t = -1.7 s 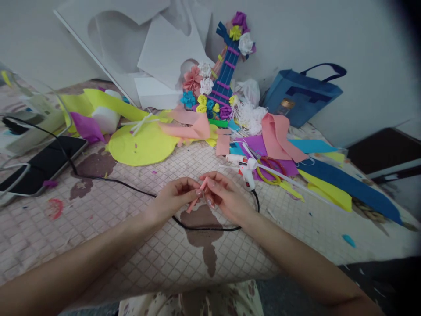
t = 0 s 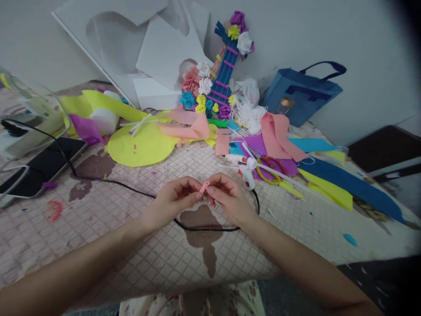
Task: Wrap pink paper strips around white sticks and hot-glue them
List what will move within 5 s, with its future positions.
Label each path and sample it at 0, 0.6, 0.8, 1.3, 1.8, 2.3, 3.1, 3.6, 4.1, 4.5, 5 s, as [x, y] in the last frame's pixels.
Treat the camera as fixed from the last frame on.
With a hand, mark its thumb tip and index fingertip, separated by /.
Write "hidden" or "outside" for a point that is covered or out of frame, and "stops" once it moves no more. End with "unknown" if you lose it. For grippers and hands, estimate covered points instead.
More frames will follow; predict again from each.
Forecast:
rolled pink paper strip: [203, 190] [204, 193] [201, 199] [202, 187] [204, 189] [198, 195] [197, 203] [196, 205] [195, 204] [196, 205] [199, 205]

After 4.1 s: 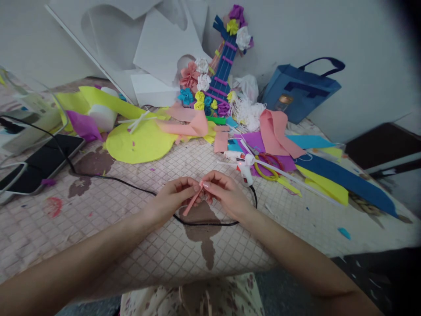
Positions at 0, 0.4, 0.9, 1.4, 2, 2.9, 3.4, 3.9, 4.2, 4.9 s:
rolled pink paper strip: [193, 199] [194, 200] [197, 200] [199, 198] [196, 196] [190, 178] [190, 177] [198, 196] [198, 199] [200, 204]
left hand: [203, 186]/[200, 193] [202, 186]/[202, 192] [205, 193]/[204, 192] [206, 194]/[205, 193] [202, 190]/[202, 189] [196, 184]/[189, 181] [192, 182]/[189, 180] [202, 193]/[205, 188] [204, 197]/[207, 194] [205, 205]/[209, 201]
right hand: [204, 184]/[203, 185] [204, 185]/[203, 184] [205, 183]/[203, 185] [205, 181]/[205, 184] [209, 187]/[195, 181] [202, 195]/[192, 177] [203, 196]/[192, 179] [205, 188]/[203, 178] [208, 181]/[207, 186] [211, 191]/[203, 188]

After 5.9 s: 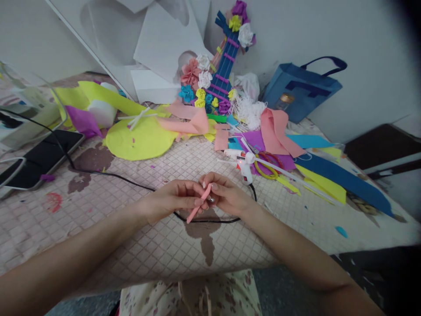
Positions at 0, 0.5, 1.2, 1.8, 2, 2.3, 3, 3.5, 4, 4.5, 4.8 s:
rolled pink paper strip: [199, 203] [199, 206] [199, 191] [198, 192] [196, 194] [195, 192] [191, 192] [193, 195] [193, 194] [189, 189] [194, 187]
left hand: [205, 203]/[209, 200] [205, 206]/[208, 204] [203, 193]/[205, 191] [204, 190]/[204, 189] [202, 182]/[204, 189] [202, 184]/[202, 189] [200, 184]/[199, 188] [201, 189]/[200, 193] [201, 185]/[201, 189] [196, 178]/[198, 184] [199, 184]/[202, 183]
right hand: [210, 186]/[208, 187] [210, 188]/[211, 192] [208, 181]/[206, 180] [205, 181]/[205, 180] [205, 182]/[204, 180] [205, 181]/[203, 181] [204, 183]/[202, 181] [203, 186]/[201, 186] [207, 185]/[202, 185] [208, 190]/[195, 182] [210, 185]/[203, 175]

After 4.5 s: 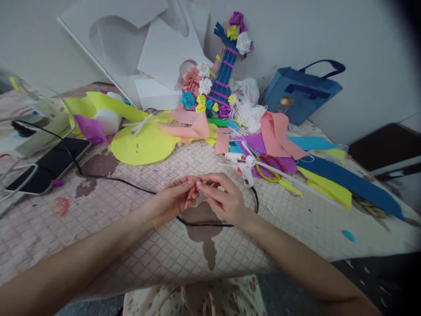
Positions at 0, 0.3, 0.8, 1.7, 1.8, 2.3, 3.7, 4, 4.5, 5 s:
rolled pink paper strip: [191, 193] [196, 190] [199, 198] [203, 190] [203, 189] [204, 186] [193, 195] [193, 196] [199, 185] [201, 188]
left hand: [197, 182]/[199, 188] [200, 188]/[203, 186] [206, 196]/[207, 193] [205, 194]/[203, 194] [204, 193]/[202, 194] [205, 194]/[204, 194] [201, 188]/[201, 188] [198, 184]/[198, 188] [194, 187]/[198, 185] [196, 191]/[199, 189]
right hand: [209, 194]/[196, 186] [210, 189]/[204, 179] [208, 186]/[205, 188] [207, 188]/[207, 185] [208, 186]/[209, 187] [205, 189]/[205, 185] [209, 191]/[197, 182] [210, 190]/[197, 181] [205, 185]/[202, 189] [202, 189]/[205, 192]

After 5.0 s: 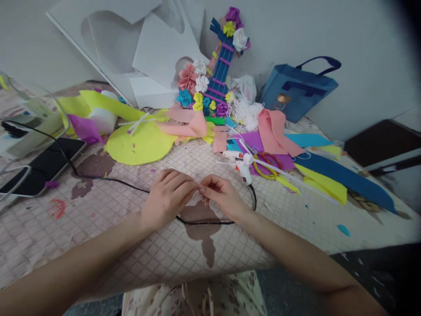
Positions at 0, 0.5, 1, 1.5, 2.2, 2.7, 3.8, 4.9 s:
left hand: [194, 190]/[197, 188] [199, 186]/[196, 187] [200, 188]/[199, 188] [203, 189]/[199, 186] [197, 185]/[194, 179] [196, 188]/[194, 179] [195, 189]/[196, 185] [197, 188]/[200, 186]
right hand: [199, 188]/[203, 190] [200, 189]/[203, 184] [202, 191]/[202, 180] [205, 181]/[205, 181] [206, 184]/[204, 181] [204, 188]/[207, 179] [203, 187]/[206, 184] [204, 187]/[205, 182]

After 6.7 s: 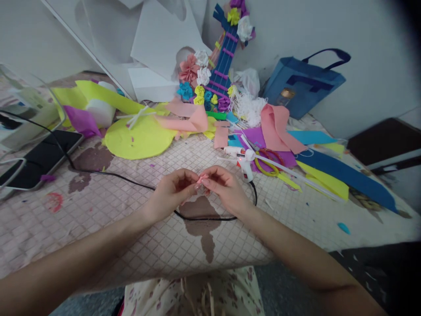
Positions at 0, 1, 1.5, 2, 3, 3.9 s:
rolled pink paper strip: [201, 180] [193, 192] [191, 189] [197, 179] [192, 190] [202, 188]
left hand: [204, 186]/[201, 184] [201, 185]/[201, 187] [198, 182]/[199, 183] [202, 187]/[198, 179] [201, 182]/[199, 187] [195, 190]/[200, 189]
right hand: [203, 181]/[203, 178] [208, 186]/[198, 183] [208, 185]/[196, 178] [202, 183]/[200, 179] [201, 189]/[196, 179] [200, 194]/[202, 178]

